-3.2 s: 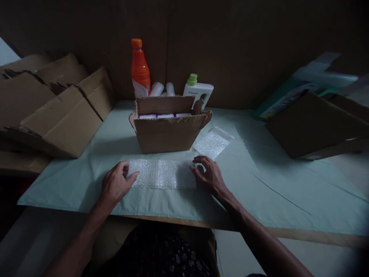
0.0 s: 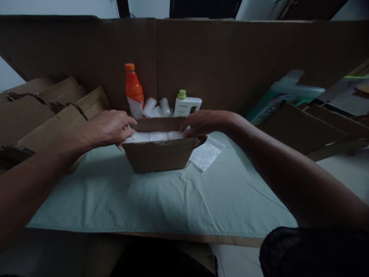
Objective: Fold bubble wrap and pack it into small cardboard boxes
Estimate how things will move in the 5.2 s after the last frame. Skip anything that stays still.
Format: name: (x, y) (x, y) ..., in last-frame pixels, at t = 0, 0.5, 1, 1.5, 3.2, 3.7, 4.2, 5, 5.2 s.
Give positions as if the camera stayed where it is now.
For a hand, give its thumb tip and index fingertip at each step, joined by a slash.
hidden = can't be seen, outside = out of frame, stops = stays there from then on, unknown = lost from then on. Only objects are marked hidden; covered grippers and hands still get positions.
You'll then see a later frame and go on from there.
cardboard box with white and purple packs: (161, 148) (161, 148) (161, 148) (147, 158) outside outside outside outside outside
long bubble wrap strip: (157, 136) (161, 135) (159, 135) (147, 149) hidden hidden hidden hidden hidden
right hand: (179, 124)/(181, 121) (177, 137)/(180, 143) (206, 145)/(206, 138) (168, 166)/(171, 156) outside outside unknown

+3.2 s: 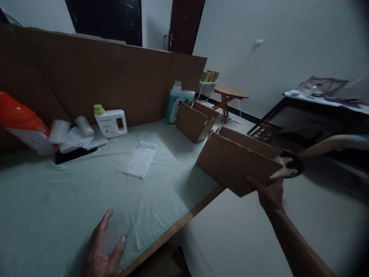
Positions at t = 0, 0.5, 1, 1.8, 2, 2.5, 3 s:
cardboard box with white and purple packs: (242, 160) (232, 143) (221, 146) (168, 159) stops
small bubble wrap pouch: (141, 160) (141, 160) (141, 160) (138, 155) (137, 155) (118, 176) (104, 198)
right hand: (244, 175)/(260, 169) (233, 151)/(250, 149) unknown

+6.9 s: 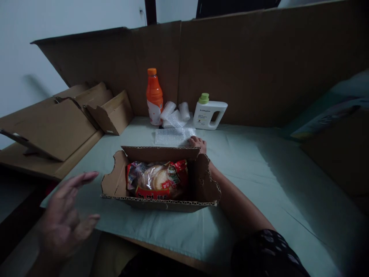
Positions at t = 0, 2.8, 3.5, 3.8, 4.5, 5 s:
small bubble wrap pouch: (175, 137) (221, 131) (221, 186) (221, 186) (219, 189) (214, 262)
cardboard box with clear and red snack bag: (160, 182) (178, 151) (175, 152) (176, 151) (173, 146) (173, 146)
left hand: (95, 208)/(82, 175) (160, 173)/(152, 160) (157, 172)/(151, 158) (152, 168)/(149, 161) (147, 165)/(138, 151) (190, 254)/(196, 218)
right hand: (188, 146)/(187, 142) (229, 133)/(232, 139) (220, 209)/(218, 194) (197, 173)/(198, 163) (219, 218)/(215, 205) (208, 252)/(201, 248)

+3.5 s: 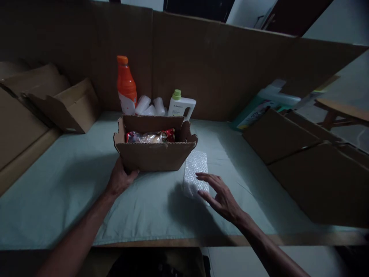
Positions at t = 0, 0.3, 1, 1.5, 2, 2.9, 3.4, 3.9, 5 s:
small bubble wrap pouch: (195, 173) (195, 173) (195, 174) (198, 232) (195, 224) (184, 210) (182, 214) (185, 221) hidden
left hand: (137, 168)/(129, 155) (132, 165)/(127, 158) (126, 163)/(113, 149) (175, 234)/(178, 202) (175, 215)/(173, 191) (177, 220)/(180, 206) (174, 210)/(177, 197) (176, 217)/(181, 213) (142, 147)/(153, 137)
right hand: (196, 190)/(193, 178) (175, 164)/(175, 155) (195, 198)/(191, 188) (189, 227)/(184, 226) (199, 224)/(198, 206) (191, 230)/(186, 222) (185, 213)/(186, 203) (194, 217)/(192, 210) unknown

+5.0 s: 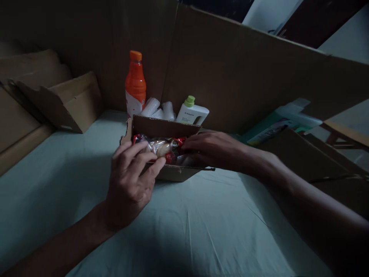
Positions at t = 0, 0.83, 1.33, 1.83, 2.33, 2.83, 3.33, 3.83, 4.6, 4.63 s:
small bubble wrap pouch: hidden (229, 214) (217, 209) hidden hidden hidden hidden hidden hidden hidden
cardboard box with clear and red snack bag: (166, 152) (204, 195) (191, 185) (281, 161) (284, 158) (280, 158) hidden hidden (271, 156) (271, 156)
cardboard box with red packets: (65, 102) (65, 102) (65, 102) (65, 102) (65, 102) (65, 102) (65, 102) (72, 99) (99, 187) (99, 186)
left hand: (151, 168)/(168, 159) (166, 215)/(160, 184) (173, 202)/(165, 176) (193, 198)/(196, 182) (193, 198)/(196, 189) (192, 198)/(197, 190) (190, 191)/(192, 179) (66, 88)/(55, 86) (27, 240)/outside (35, 235)/outside

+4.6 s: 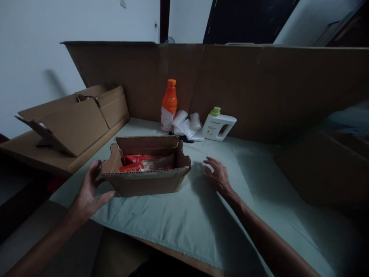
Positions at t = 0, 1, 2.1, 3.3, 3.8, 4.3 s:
cardboard box with red packets: (146, 168) (175, 158) (175, 152) (181, 144) (181, 144) (191, 137)
left hand: (115, 188)/(102, 162) (159, 173)/(154, 166) (153, 171)/(149, 162) (159, 186)/(162, 172) (162, 174)/(160, 159) (174, 165)/(166, 147)

